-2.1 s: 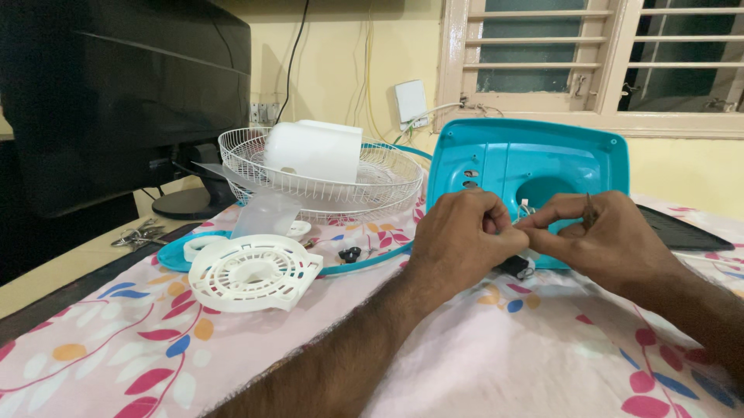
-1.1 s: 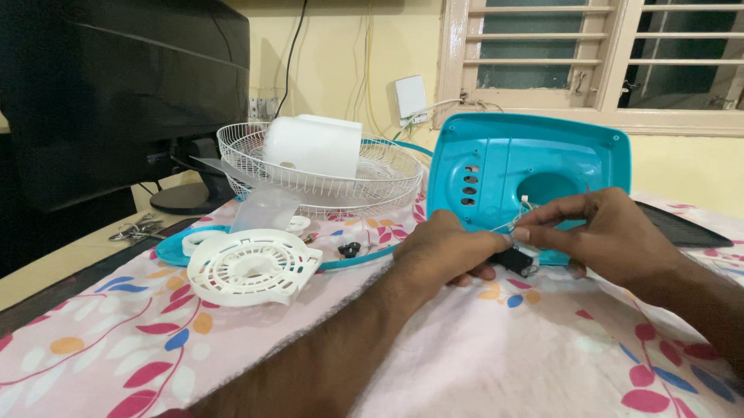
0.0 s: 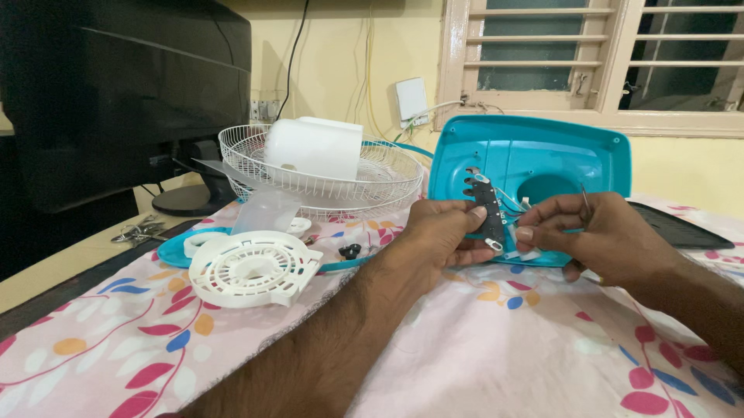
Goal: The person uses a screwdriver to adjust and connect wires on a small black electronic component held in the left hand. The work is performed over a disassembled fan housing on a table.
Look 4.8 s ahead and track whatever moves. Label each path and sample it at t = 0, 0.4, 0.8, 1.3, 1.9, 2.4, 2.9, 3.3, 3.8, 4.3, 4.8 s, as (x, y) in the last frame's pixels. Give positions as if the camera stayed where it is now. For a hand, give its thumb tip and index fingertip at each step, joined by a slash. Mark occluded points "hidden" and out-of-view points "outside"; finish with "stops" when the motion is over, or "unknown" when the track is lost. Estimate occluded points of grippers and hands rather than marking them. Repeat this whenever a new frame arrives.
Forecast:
black fan switch block with wires: (489, 214) (491, 212) (492, 212) (493, 215) (494, 217) (492, 218) (496, 221) (500, 220) (501, 214) (498, 213) (510, 209)
left hand: (483, 211)/(489, 216) (484, 209)/(489, 216) (484, 208)/(487, 216) (486, 210)/(490, 219) (486, 213)/(491, 222) (486, 214)/(487, 222) (489, 220)/(485, 219) (492, 221)/(488, 218) (492, 212)/(491, 211) (490, 211)/(488, 212) (502, 208)/(500, 203)
right hand: (520, 236)/(527, 238) (518, 235)/(526, 238) (518, 234)/(521, 238) (516, 233)/(522, 238) (516, 233)/(521, 237) (513, 235)/(521, 240) (506, 227)/(526, 254) (505, 227)/(519, 248) (524, 216)/(520, 234) (520, 225)/(517, 238) (529, 219)/(524, 236)

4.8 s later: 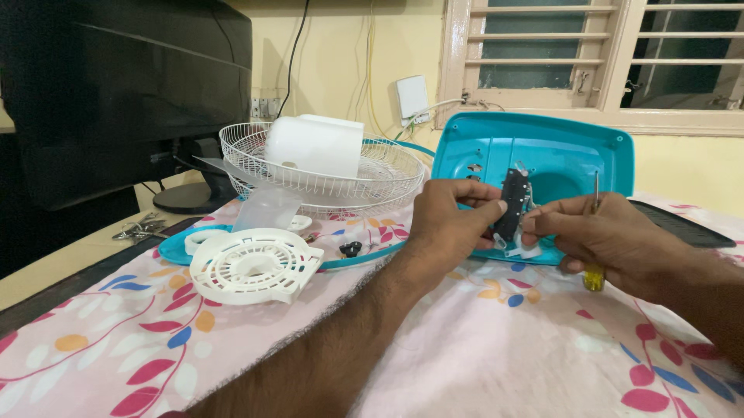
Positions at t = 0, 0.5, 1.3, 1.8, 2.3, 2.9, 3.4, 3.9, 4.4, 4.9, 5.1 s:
black fan switch block with wires: (511, 207) (511, 209) (510, 211) (511, 215) (509, 215) (509, 215) (508, 210) (506, 207) (501, 212) (493, 210) (496, 207)
yellow-handled screwdriver: (595, 232) (590, 229) (583, 221) (595, 218) (597, 221) (599, 228) (598, 227) (593, 226) (592, 221) (600, 225) (606, 226)
left hand: (503, 206)/(501, 200) (503, 208)/(500, 205) (491, 221)/(504, 199) (512, 223)/(514, 202) (501, 225)/(513, 204) (492, 225)/(512, 207) (495, 229)/(508, 212) (510, 211)/(511, 208) (502, 214)/(503, 217) (497, 214)/(495, 215) (497, 212)/(490, 206)
right hand: (530, 217)/(526, 234) (530, 222)/(528, 239) (529, 214)/(533, 224) (534, 215)/(536, 221) (533, 228)/(527, 198) (529, 210)/(531, 236) (529, 210)/(529, 231) (531, 212)/(528, 230) (527, 226)/(535, 223) (527, 222)/(525, 217) (536, 211)/(533, 213)

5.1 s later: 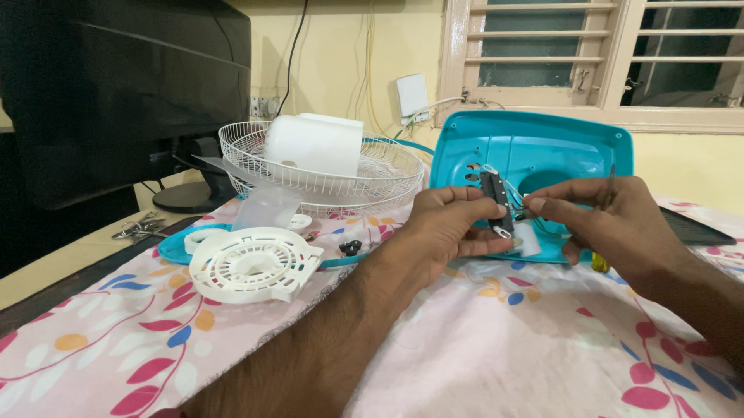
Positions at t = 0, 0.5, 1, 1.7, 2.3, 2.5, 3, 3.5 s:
black fan switch block with wires: (496, 203) (496, 204) (479, 208) (486, 209) stops
yellow-handled screwdriver: (606, 222) (581, 218) (558, 214) (553, 267) (549, 270) (561, 269) (560, 268) (553, 269)
left hand: (497, 208)/(490, 202) (501, 210)/(494, 208) (487, 207)/(471, 199) (488, 198)/(492, 197) (491, 193)/(500, 200) (485, 193)/(489, 195) stops
right hand: (536, 207)/(533, 209) (531, 221)/(538, 217) (537, 209)/(536, 195) (521, 239)/(530, 251) (518, 232)/(524, 251) (536, 238)/(540, 251) (520, 228)/(527, 245) (520, 237)/(530, 247)

